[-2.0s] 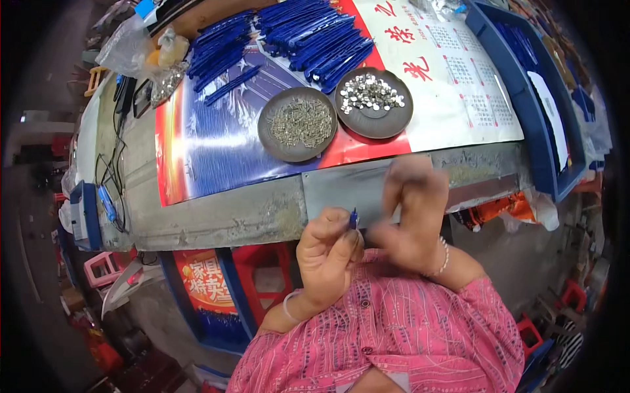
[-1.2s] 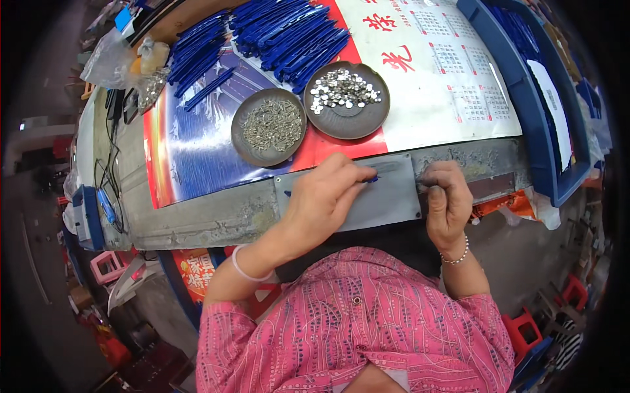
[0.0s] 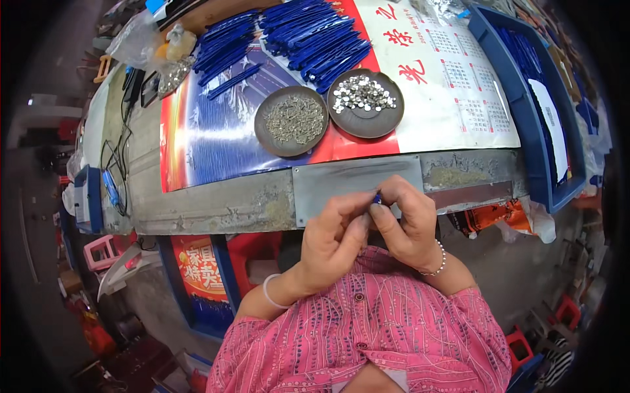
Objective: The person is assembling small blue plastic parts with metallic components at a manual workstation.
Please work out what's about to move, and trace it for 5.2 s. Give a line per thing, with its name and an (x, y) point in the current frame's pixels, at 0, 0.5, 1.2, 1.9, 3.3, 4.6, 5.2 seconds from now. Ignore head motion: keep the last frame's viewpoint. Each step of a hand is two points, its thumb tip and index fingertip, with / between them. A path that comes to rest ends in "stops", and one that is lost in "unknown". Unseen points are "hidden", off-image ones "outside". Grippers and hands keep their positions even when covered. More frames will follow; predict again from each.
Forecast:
blue plastic stick: (377, 199) (371, 226) (357, 223) (360, 221) (348, 223) (306, 251) (218, 312)
left hand: (362, 221)/(368, 195) (360, 238)/(360, 218) (349, 238)/(346, 221) (351, 236)/(348, 216) (343, 237)/(338, 226) (295, 257)/(286, 243) (220, 307)/(218, 306)
right hand: (374, 208)/(381, 203) (363, 213)/(374, 215) (355, 224)/(364, 219) (351, 220)/(364, 219) (349, 226)/(355, 223) (339, 226)/(337, 217) (293, 260)/(303, 242)

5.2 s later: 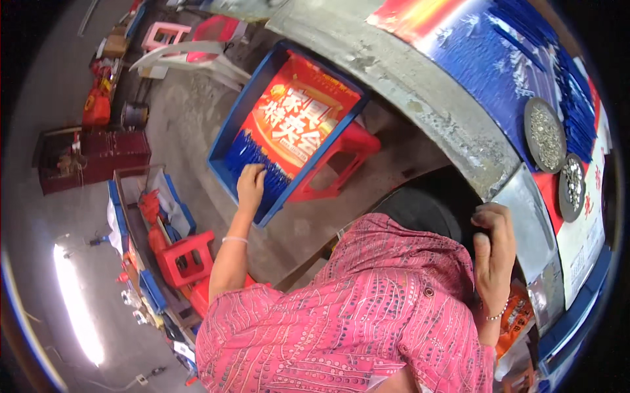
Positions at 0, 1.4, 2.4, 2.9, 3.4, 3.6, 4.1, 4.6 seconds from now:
blue plastic stick: hidden hidden (492, 216) (513, 226) (500, 213) (499, 211) (510, 231) (509, 215)
left hand: (263, 171)/(262, 167) (528, 41)/(539, 36) (483, 213)/(499, 209) (503, 223)/(519, 219) (499, 235)/(517, 230) (498, 235)/(514, 229) (497, 230)/(514, 227) (501, 213)/(514, 210)
right hand: (480, 233)/(482, 222) (534, 239)/(540, 240) (552, 141)/(554, 138) (541, 219)/(542, 217) (524, 240)/(524, 241) (522, 241)/(524, 241) (508, 260)/(522, 242) (565, 210)/(569, 199)

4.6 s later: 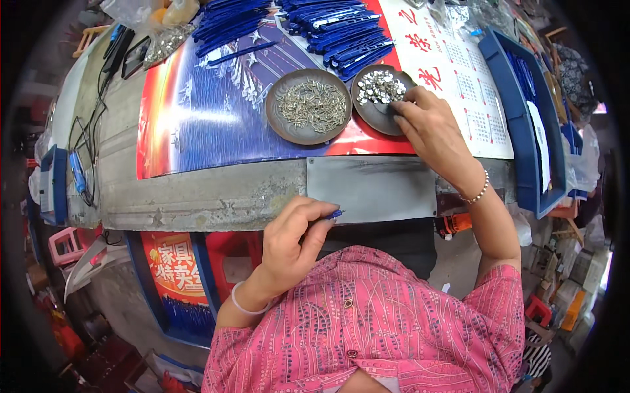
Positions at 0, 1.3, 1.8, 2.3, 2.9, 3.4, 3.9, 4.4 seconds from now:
blue plastic stick: (333, 214) (374, 206) (373, 211) (377, 210) (394, 220) (375, 222) (377, 212) (380, 206)
left hand: (325, 220)/(330, 208) (365, 224)/(370, 200) (369, 229)/(370, 213) (373, 230)/(373, 216) (383, 236)/(390, 221) (375, 233)/(376, 221) (370, 228)/(366, 217) (368, 211)/(371, 197)
right hand: (405, 120)/(400, 107) (377, 217)/(386, 211) (377, 220)/(384, 208) (379, 217)/(388, 210) (386, 223)/(395, 216) (399, 191)/(442, 148) (381, 230)/(439, 164) (445, 186)/(460, 157)

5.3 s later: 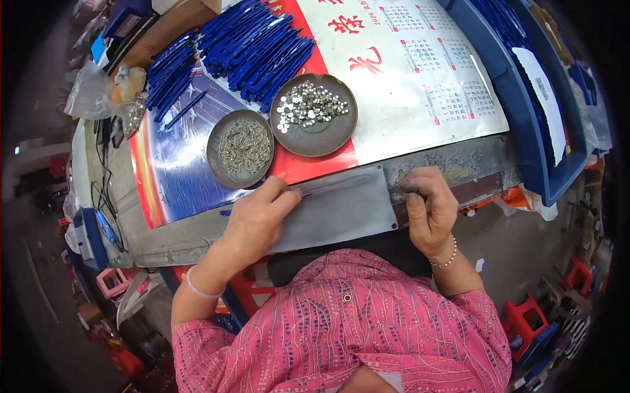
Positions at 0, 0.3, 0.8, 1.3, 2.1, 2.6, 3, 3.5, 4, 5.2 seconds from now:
blue plastic stick: (261, 202) (318, 182) (326, 220) (323, 254) (323, 242) (333, 245) (308, 252) (306, 255) (301, 250) (303, 252)
left hand: (289, 210)/(302, 196) (333, 190)/(342, 182) (318, 235)/(324, 214) (312, 260)/(319, 250) (316, 254)/(319, 242) (327, 264)/(327, 242) (308, 265)/(300, 251) (309, 267)/(299, 253) (306, 266)/(294, 248) (301, 262)/(291, 246)
right hand: (409, 191)/(411, 185) (402, 191)/(406, 187) (359, 218)/(359, 211) (334, 239)/(341, 240) (332, 230)/(335, 235) (320, 250)/(336, 245) (295, 255)/(314, 251) (300, 257)/(306, 245) (302, 250)/(306, 239) (298, 252)/(305, 245)

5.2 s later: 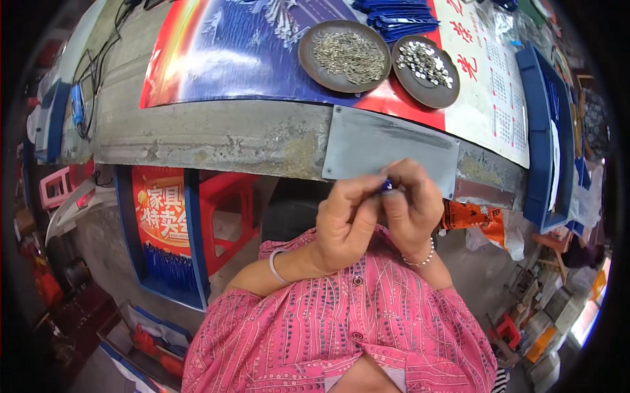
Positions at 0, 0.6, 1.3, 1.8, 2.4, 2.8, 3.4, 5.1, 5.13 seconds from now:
blue plastic stick: (387, 186) (380, 187) (385, 188) (217, 198) (160, 268) hidden hidden hidden hidden
blue plastic stick: outside outside outside outside outside outside outside (341, 173) (338, 172)
left hand: (374, 198)/(376, 174) (365, 205)/(367, 186) (367, 205)/(372, 193) (216, 209)/(212, 197) (165, 261)/(162, 258) (205, 120)/(208, 102) outside (327, 187)/(335, 170) (327, 188)/(335, 170)
right hand: (384, 184)/(389, 179) (375, 191)/(382, 190) (382, 191)/(387, 186) (403, 180)/(385, 168) (350, 201)/(355, 191) (404, 173)/(405, 166) (411, 167)/(415, 160) (348, 39)/(356, 34) (349, 39)/(358, 34)

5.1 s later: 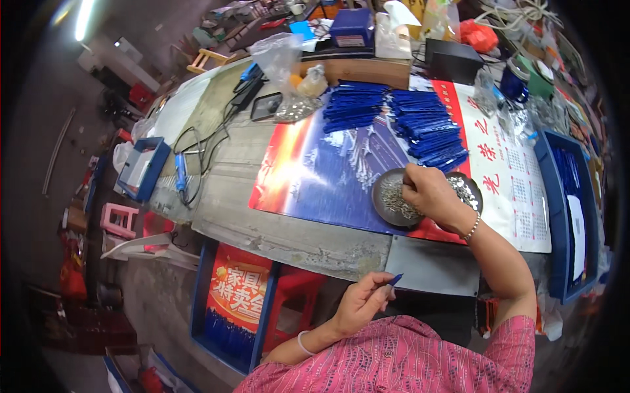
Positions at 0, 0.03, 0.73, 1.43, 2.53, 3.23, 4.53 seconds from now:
blue plastic stick: (394, 281) (392, 281) (409, 299) (414, 307) (411, 282) (408, 265) (428, 277)
left hand: (383, 291)/(390, 279) (383, 291)/(390, 279) (398, 302)/(402, 293) (401, 310)/(404, 301) (399, 292)/(409, 279) (400, 275)/(406, 260) (421, 293)/(427, 276)
right hand: (403, 184)/(408, 180) (404, 185)/(410, 180) (417, 287)/(417, 278) (418, 304)/(418, 294) (419, 301)/(413, 287) (458, 228)/(460, 216) (429, 284)/(436, 274)

